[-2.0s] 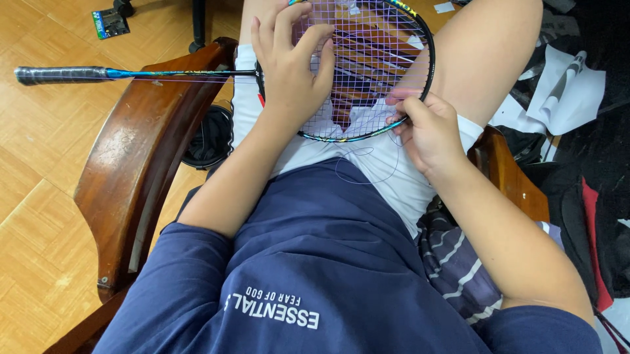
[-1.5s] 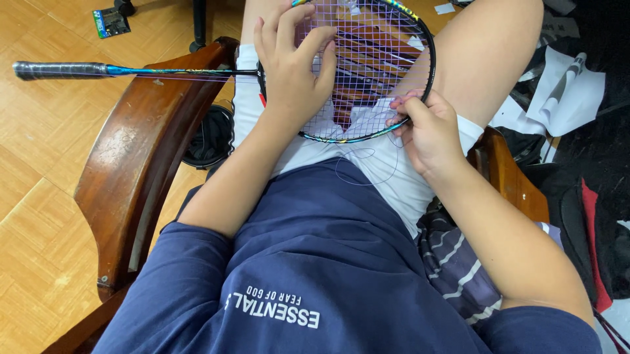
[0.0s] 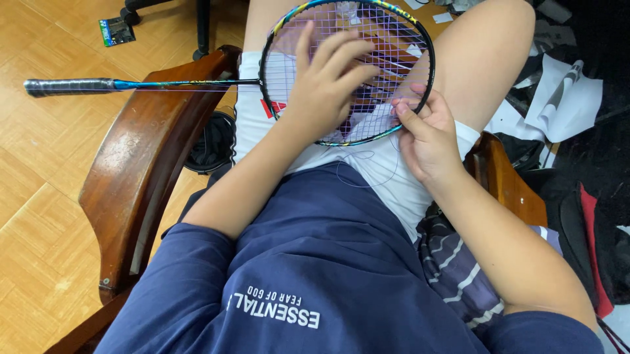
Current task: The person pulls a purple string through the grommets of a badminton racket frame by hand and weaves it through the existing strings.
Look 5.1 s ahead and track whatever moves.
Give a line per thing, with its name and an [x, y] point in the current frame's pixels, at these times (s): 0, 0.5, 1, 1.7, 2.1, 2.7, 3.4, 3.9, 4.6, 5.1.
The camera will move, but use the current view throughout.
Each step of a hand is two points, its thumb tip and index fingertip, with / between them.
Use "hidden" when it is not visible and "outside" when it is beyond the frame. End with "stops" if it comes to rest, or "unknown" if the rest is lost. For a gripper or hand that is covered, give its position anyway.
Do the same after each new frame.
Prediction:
blue and black badminton racket: [263, 82] [263, 88] [264, 88] [259, 86] [260, 89] [260, 91] [259, 98] [261, 98] stops
left hand: [353, 86]/[370, 73] [382, 114]/[397, 105] [379, 109]/[388, 104] [362, 73]/[364, 69] [361, 75]/[362, 72] [360, 76]/[362, 73] [312, 45]/[310, 38] [309, 56]/[316, 44] [311, 57]/[318, 44] [316, 56]/[322, 42]
right hand: [403, 107]/[414, 88] [401, 112]/[403, 97] [399, 113]/[404, 97] [400, 105]/[405, 95] [399, 103]/[405, 94] [400, 104]/[409, 99] [400, 107]/[397, 105] [401, 110]/[394, 98] [396, 111]/[404, 96] [400, 113]/[408, 93]

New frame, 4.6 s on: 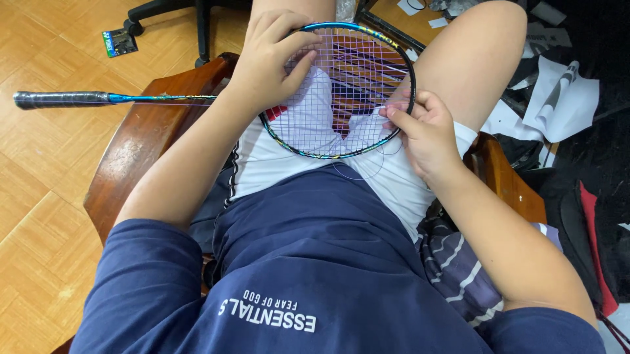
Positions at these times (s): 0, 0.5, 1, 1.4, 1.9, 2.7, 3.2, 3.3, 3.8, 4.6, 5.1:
left hand: [307, 57]/[313, 43] [311, 56]/[318, 42] [309, 57]/[317, 41] [309, 59]/[317, 42] [308, 58]/[314, 45] [306, 60]/[314, 44] [308, 58]/[311, 47] [304, 59]/[311, 47] [310, 65]/[317, 53] [307, 64]/[315, 51] [317, 73]/[330, 59]
right hand: [393, 110]/[401, 94] [398, 112]/[405, 91] [398, 106]/[405, 93] [398, 105]/[404, 92] [400, 103]/[404, 93] [396, 98]/[402, 92] [397, 100]/[403, 91] [395, 100]/[404, 90] [397, 103]/[404, 87] [398, 97]/[403, 89] [402, 105]/[409, 88]

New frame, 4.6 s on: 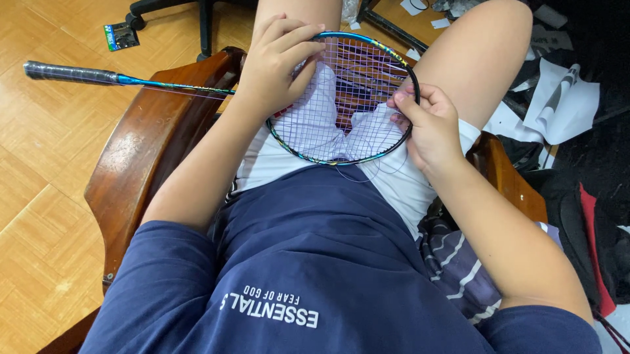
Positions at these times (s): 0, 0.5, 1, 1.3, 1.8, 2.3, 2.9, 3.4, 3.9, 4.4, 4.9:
blue and black badminton racket: [265, 96] [269, 102] [260, 106] [260, 108] stops
left hand: [311, 62]/[319, 49] [320, 70]/[334, 56] [384, 104]/[387, 95] [380, 102]/[391, 100] [377, 96]/[392, 76] [369, 60]/[373, 29] [368, 64]/[374, 47] [379, 84]/[377, 80] [380, 88]/[378, 85] [392, 94]/[384, 91] [387, 79]/[388, 70]
right hand: [401, 96]/[406, 88] [405, 104]/[412, 87] [395, 109]/[401, 93] [395, 106]/[403, 93] [397, 102]/[403, 90] [397, 97]/[401, 89] [400, 97]/[412, 81] [399, 98]/[415, 77] [400, 101]/[413, 76] [405, 99]/[410, 76] [399, 99]/[404, 86]

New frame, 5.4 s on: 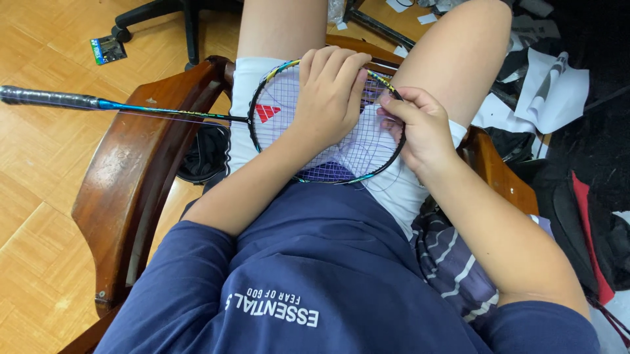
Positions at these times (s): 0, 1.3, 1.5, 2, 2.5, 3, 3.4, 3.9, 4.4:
blue and black badminton racket: [250, 120] [251, 115] [251, 116] [253, 115] [247, 115] [245, 137] [245, 141] stops
purple racket string: [377, 170] [377, 171] [378, 170] [380, 169] [385, 144] [383, 130] [378, 127] stops
left hand: [363, 74]/[366, 57] [379, 96]/[379, 91] [377, 96]/[378, 95] [379, 87]/[382, 81] [376, 85]/[382, 70] [372, 76]/[370, 75] [372, 80]/[372, 77] [375, 80]/[373, 78] [377, 82]/[374, 78]
right hand: [389, 100]/[391, 93] [389, 106]/[393, 81] [390, 106]/[394, 84] [388, 98]/[392, 88] [404, 95]/[404, 94] [387, 100]/[399, 109] [379, 103]/[392, 111] stops

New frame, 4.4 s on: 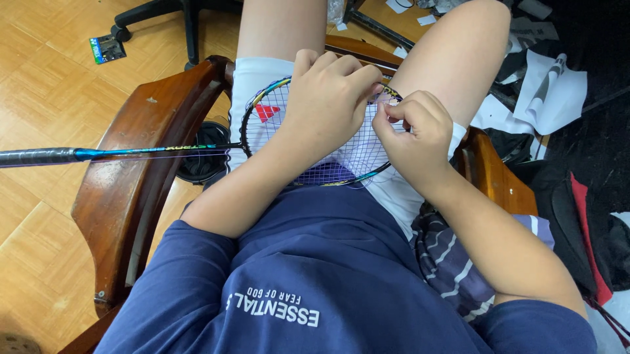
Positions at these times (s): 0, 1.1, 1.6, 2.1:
purple racket string: [376, 130] [381, 126] [388, 120] [414, 109]
left hand: [377, 85]/[373, 81] [374, 93]/[374, 86] [381, 100]/[378, 93] [380, 117]/[378, 97]
right hand: [378, 106]/[390, 115] [379, 103]/[385, 89] [397, 96]/[390, 94] [494, 59]/[482, 76]

